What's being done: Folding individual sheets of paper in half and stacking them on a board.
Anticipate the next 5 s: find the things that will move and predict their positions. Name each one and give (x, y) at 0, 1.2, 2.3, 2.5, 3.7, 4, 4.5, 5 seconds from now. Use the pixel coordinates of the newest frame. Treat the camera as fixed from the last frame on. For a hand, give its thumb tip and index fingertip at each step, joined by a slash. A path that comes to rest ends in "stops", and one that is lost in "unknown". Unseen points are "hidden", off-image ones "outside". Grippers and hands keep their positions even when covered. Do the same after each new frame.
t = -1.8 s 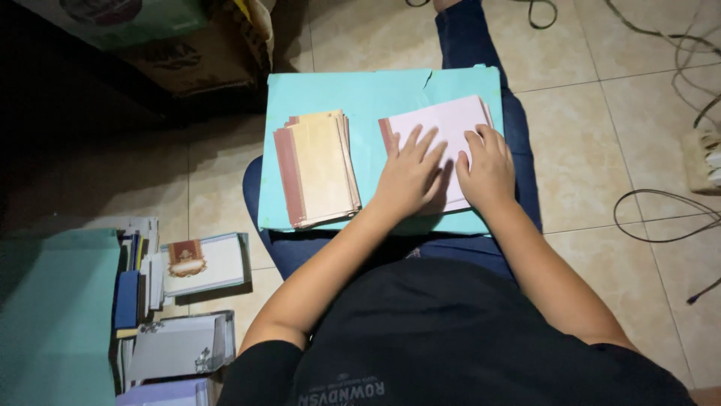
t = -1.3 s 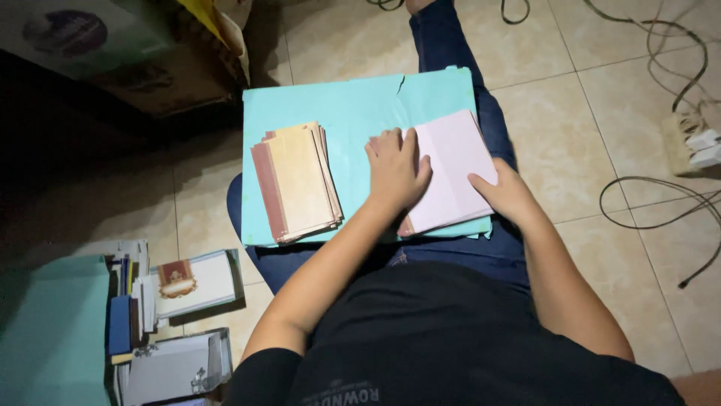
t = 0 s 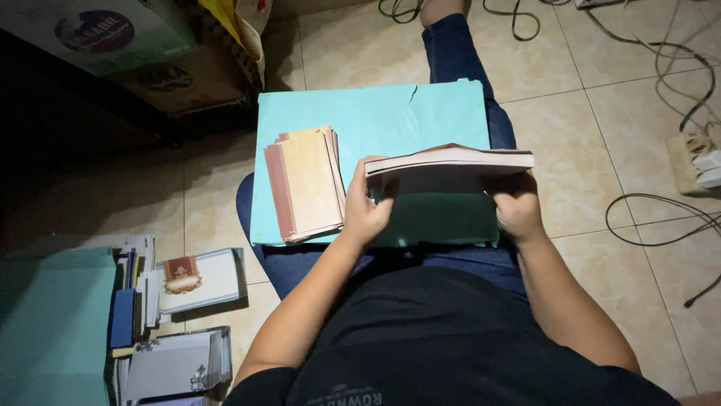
stack of unfolded pale pink sheets: (448, 170) (446, 177) (431, 169) (442, 169) stops
cream and pink sheet with maroon border: hidden hidden (430, 169) (430, 169) (409, 180) stops
left hand: (394, 186)/(391, 164) (394, 197)/(393, 173) (444, 182)/(434, 149) (443, 183)/(432, 150) (425, 162)/(422, 133) (421, 156)/(416, 129) stops
right hand: (495, 189)/(484, 160) (486, 193)/(479, 174) (466, 173)/(484, 160) (462, 178)/(484, 154) (443, 189)/(428, 165) (440, 181)/(427, 156) (434, 163)/(423, 137) (439, 174)/(423, 147)

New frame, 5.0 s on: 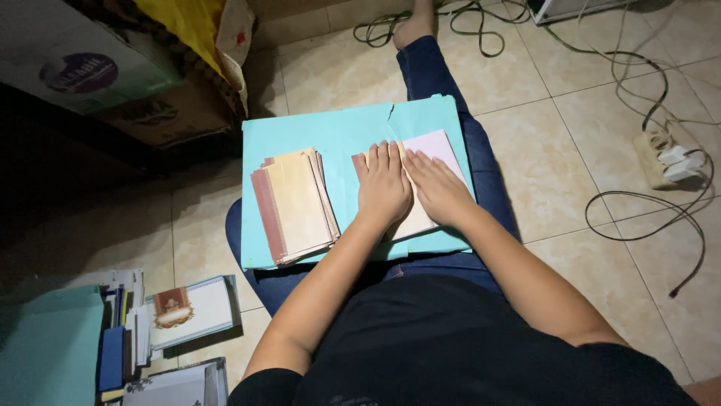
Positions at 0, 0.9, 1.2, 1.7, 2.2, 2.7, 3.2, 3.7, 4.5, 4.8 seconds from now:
left hand: (401, 170)/(392, 145) (400, 169)/(391, 145) (404, 170)/(393, 145) (405, 168)/(402, 142) (400, 167)/(394, 142) (402, 167)/(394, 142) (402, 166)/(393, 142) (402, 163)/(395, 140) (407, 185)/(400, 158) (406, 183)/(400, 156)
right hand: (420, 186)/(403, 161) (416, 183)/(405, 157) (425, 204)/(414, 178) (430, 211)/(418, 186) (418, 183)/(406, 158) (413, 171)/(399, 147) (423, 193)/(410, 170) (429, 210)/(417, 185) (413, 173)/(403, 147) (425, 206)/(413, 179)

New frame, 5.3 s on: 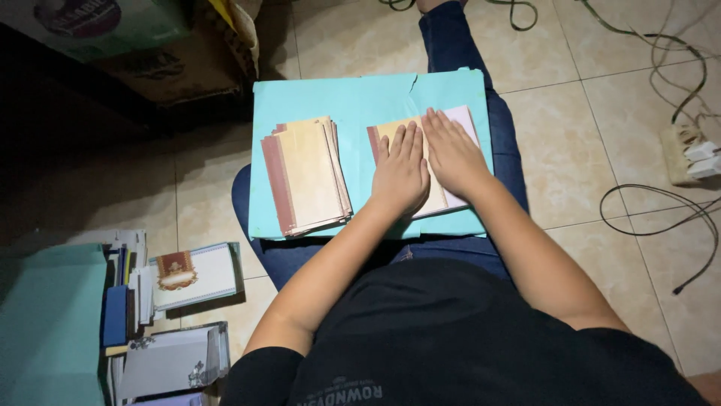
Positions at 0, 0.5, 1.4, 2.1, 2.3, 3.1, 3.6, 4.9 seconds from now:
cream and pink sheet with maroon border: (407, 169) (407, 170) (359, 175) (302, 181) stops
cream and pink sheet with maroon border: hidden hidden (429, 165) (429, 165) (431, 161) (413, 167) (408, 168) (408, 170)
left hand: (424, 160)/(419, 131) (427, 163)/(421, 132) (348, 216)/(377, 177) (424, 189)/(429, 163) (443, 178)/(444, 149) (402, 154)/(393, 120) (427, 143)/(426, 116) (425, 140)/(417, 113)
right hand: (430, 145)/(423, 120) (435, 158)/(426, 129) (440, 140)/(441, 120) (456, 178)/(493, 152) (457, 180)/(485, 156) (435, 187)/(428, 157) (444, 186)/(428, 158) (444, 183)/(430, 154)

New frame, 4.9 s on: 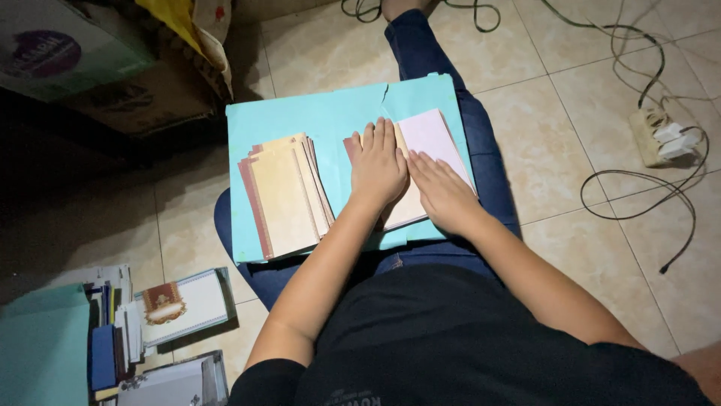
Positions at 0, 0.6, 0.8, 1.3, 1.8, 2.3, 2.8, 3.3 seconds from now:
cream and pink sheet with maroon border: (385, 180) (386, 180) (386, 180) (388, 179) (386, 179) (383, 176) (377, 199) (292, 193)
left hand: (399, 150)/(389, 124) (397, 150)/(389, 124) (397, 150)/(388, 125) (399, 149)/(398, 124) (402, 157)/(393, 129) (404, 174)/(398, 145) (389, 243)/(406, 209) (328, 241)/(327, 209)
right hand: (422, 190)/(406, 163) (420, 184)/(404, 158) (411, 160)/(398, 133) (413, 166)/(402, 138) (418, 179)/(405, 153) (419, 187)/(402, 163) (430, 190)/(413, 173) (435, 180)/(452, 149)

